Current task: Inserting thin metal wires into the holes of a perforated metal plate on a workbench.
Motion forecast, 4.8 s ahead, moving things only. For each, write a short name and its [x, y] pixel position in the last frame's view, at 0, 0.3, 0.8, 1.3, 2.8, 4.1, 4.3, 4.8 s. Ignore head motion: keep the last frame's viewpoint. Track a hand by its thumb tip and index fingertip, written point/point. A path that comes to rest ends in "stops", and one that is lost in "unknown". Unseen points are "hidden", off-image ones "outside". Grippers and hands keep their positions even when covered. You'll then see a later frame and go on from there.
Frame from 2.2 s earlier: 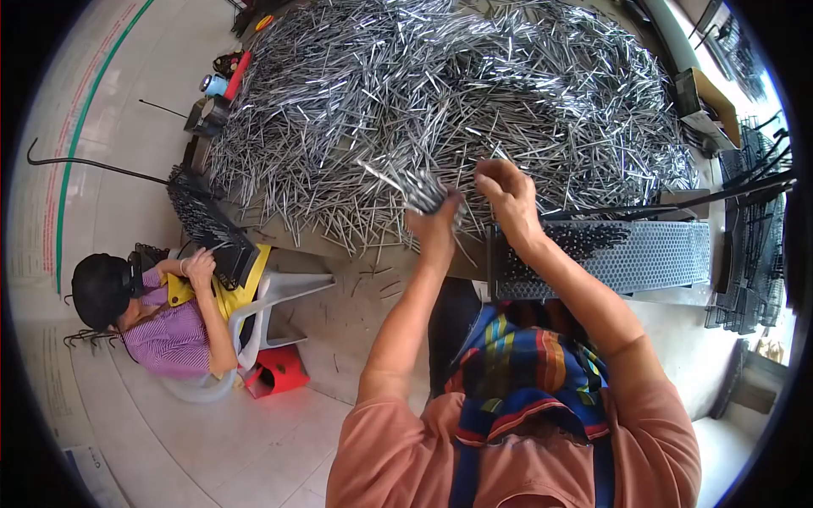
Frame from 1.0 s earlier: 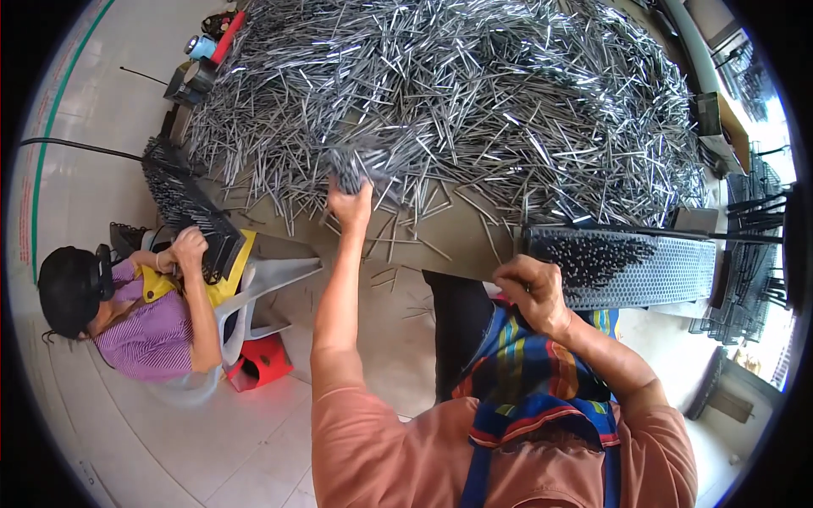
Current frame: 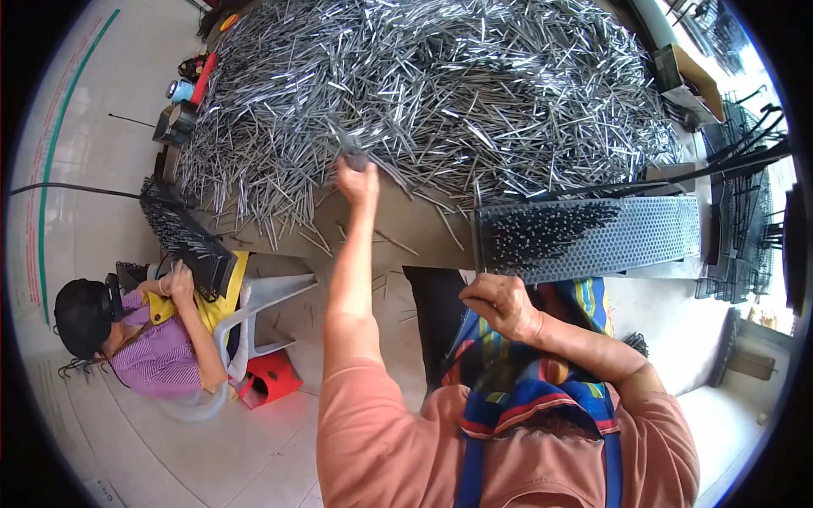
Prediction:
bundle of thin metal wires: [354, 156] [389, 181] [512, 288] [535, 320] [516, 313] [521, 311] stops
left hand: [368, 161]/[355, 156] [398, 183]/[382, 175] [524, 303]/[528, 274] [550, 334]/[550, 309] [528, 316]/[530, 310] [536, 315]/[536, 303] [536, 312]/[537, 303] [541, 312]/[542, 296]
right hand: [471, 302]/[468, 297] [480, 301]/[477, 298] [542, 255]/[539, 218] [557, 311]/[553, 306] [576, 273]/[574, 266] [560, 264]/[557, 253] [556, 259]/[551, 245] [545, 298]/[545, 295]

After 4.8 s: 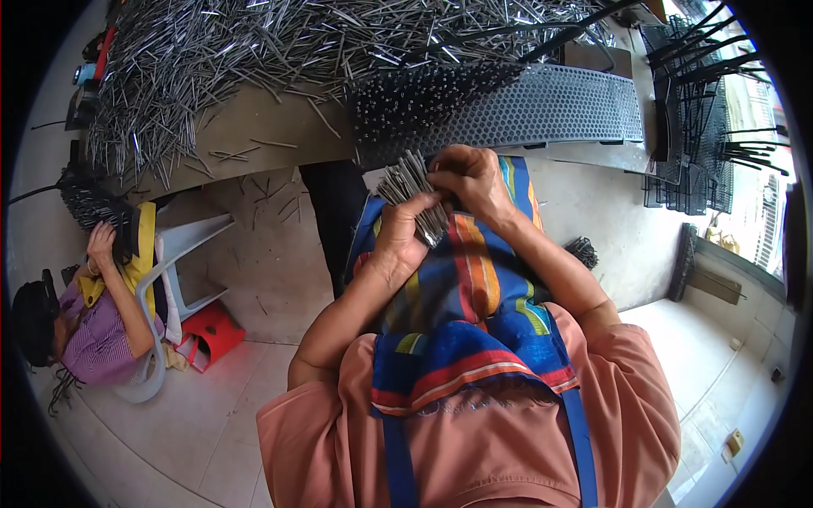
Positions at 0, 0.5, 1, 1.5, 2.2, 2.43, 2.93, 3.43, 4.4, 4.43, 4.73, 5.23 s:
bundle of thin metal wires: [415, 193] [412, 196] [420, 200] [411, 200] [416, 203] [416, 203] [414, 199] [388, 209] stops
left hand: [434, 194]/[433, 176] [434, 201]/[429, 185] [445, 206]/[438, 183] [430, 208]/[425, 194] [437, 216]/[430, 197] [436, 216]/[430, 194] [434, 213]/[430, 190] [416, 214]/[411, 194] [401, 222]/[398, 195] [403, 222]/[400, 195] [401, 215]/[398, 200] [405, 215]/[406, 202]
right hand: [433, 175]/[434, 173] [470, 119]/[472, 116] [453, 158]/[453, 151] [478, 134]/[477, 133] [471, 123]/[469, 116] [466, 123]/[465, 114] [472, 125]/[473, 118] [425, 160]/[428, 161] [394, 172]/[397, 167] [394, 180]/[399, 176] [413, 144]/[414, 140] [405, 141]/[403, 133]

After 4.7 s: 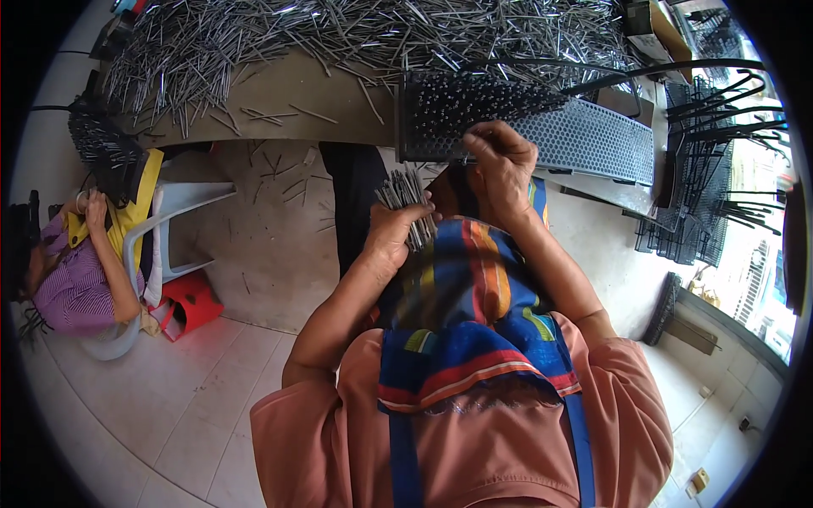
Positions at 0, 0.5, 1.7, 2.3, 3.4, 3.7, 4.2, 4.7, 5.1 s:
bundle of thin metal wires: [410, 203] [416, 199] [420, 196] [425, 197] [430, 207] [431, 201] [428, 203] [425, 199] [435, 213]
left hand: [431, 210]/[429, 196] [436, 211]/[438, 199] [442, 206]/[441, 196] [445, 206]/[445, 189] [448, 220]/[446, 202] [449, 215]/[447, 195] [454, 212]/[453, 195] [446, 212]/[446, 198] [450, 226]/[450, 213]
right hand: [462, 144]/[464, 141] [455, 140]/[456, 132] [481, 138]/[481, 131] [459, 142]/[459, 137] [483, 141]/[484, 133] [482, 143]/[482, 135] [475, 180]/[477, 185] [508, 149]/[508, 148] [495, 138]/[499, 132]

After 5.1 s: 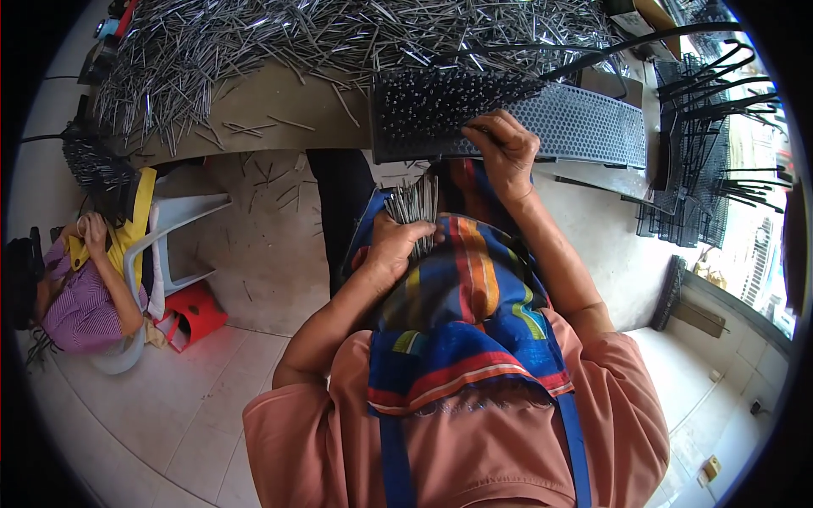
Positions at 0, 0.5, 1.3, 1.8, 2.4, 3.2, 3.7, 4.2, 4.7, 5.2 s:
bundle of thin metal wires: [415, 212] [409, 205] [418, 207] [389, 212] [389, 212] [386, 213] [385, 208] [390, 207] stops
left hand: [432, 224]/[431, 210] [429, 219]/[428, 202] [437, 222]/[439, 197] [411, 218]/[410, 205] [409, 222]/[410, 210] [409, 222]/[408, 204] [407, 217]/[406, 197] [416, 215]/[415, 196] [415, 220]/[415, 213] [418, 214]/[418, 200]
right hand: [470, 132]/[473, 124] [467, 133]/[464, 124] [439, 186]/[439, 185] [419, 138]/[418, 131] [409, 135]/[406, 128] [409, 139]/[407, 131] [401, 148]/[397, 140] [413, 183]/[420, 187] [434, 143]/[433, 135] [420, 144]/[419, 138]

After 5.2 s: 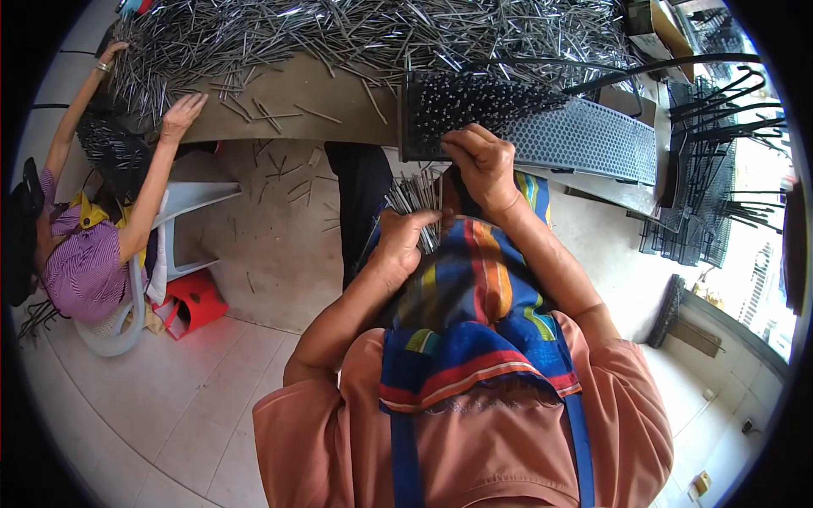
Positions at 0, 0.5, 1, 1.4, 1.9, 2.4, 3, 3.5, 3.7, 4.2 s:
bundle of thin metal wires: [417, 204] [420, 202] [419, 202] [422, 204] [420, 204] [427, 202] [433, 199] [435, 202] [437, 204] [448, 215]
left hand: [440, 213]/[441, 200] [442, 211]/[443, 193] [441, 210]/[442, 191] [445, 212]/[446, 192] [442, 208]/[441, 194] [450, 207]/[449, 196] [456, 201]/[456, 186] [454, 208]/[456, 194] [456, 210]/[458, 195] [465, 231]/[464, 208]
right hand: [449, 145]/[449, 139] [438, 148]/[437, 142] [433, 149]/[426, 134] [446, 168]/[450, 160] [483, 134]/[484, 129] [464, 146]/[465, 137] [462, 165]/[463, 166] [492, 140]/[494, 134] [491, 141]/[493, 135] [500, 146]/[502, 139]

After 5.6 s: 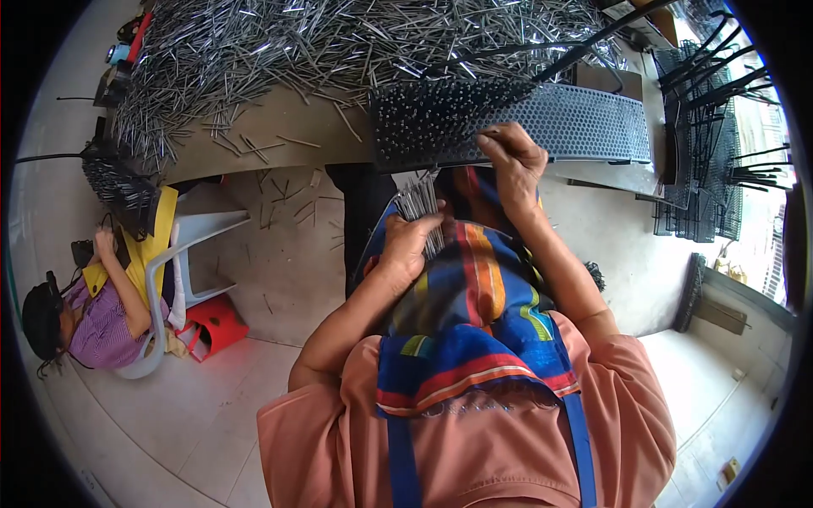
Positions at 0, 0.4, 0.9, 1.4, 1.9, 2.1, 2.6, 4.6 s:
bundle of thin metal wires: [422, 211] [421, 212] [410, 211] [363, 198] [362, 183] [347, 182] [299, 175] [477, 157]
perforated metal plate with hook: [518, 122] [518, 122] [518, 122] [518, 122] [511, 130] [501, 133] [474, 128] [483, 125]
left hand: [441, 215]/[443, 204] [438, 214]/[440, 203] [427, 211]/[429, 200] [379, 189]/[375, 179] [375, 174]/[367, 167] [361, 171]/[351, 164] [325, 159]/[316, 150] [498, 165]/[498, 154]
right hand: [482, 137]/[483, 136] [464, 148]/[465, 141] [451, 156]/[454, 151] [459, 162]/[470, 160] [633, 146]/[645, 149] [629, 151]/[634, 160] [611, 162]/[627, 170] [509, 98]/[511, 91]

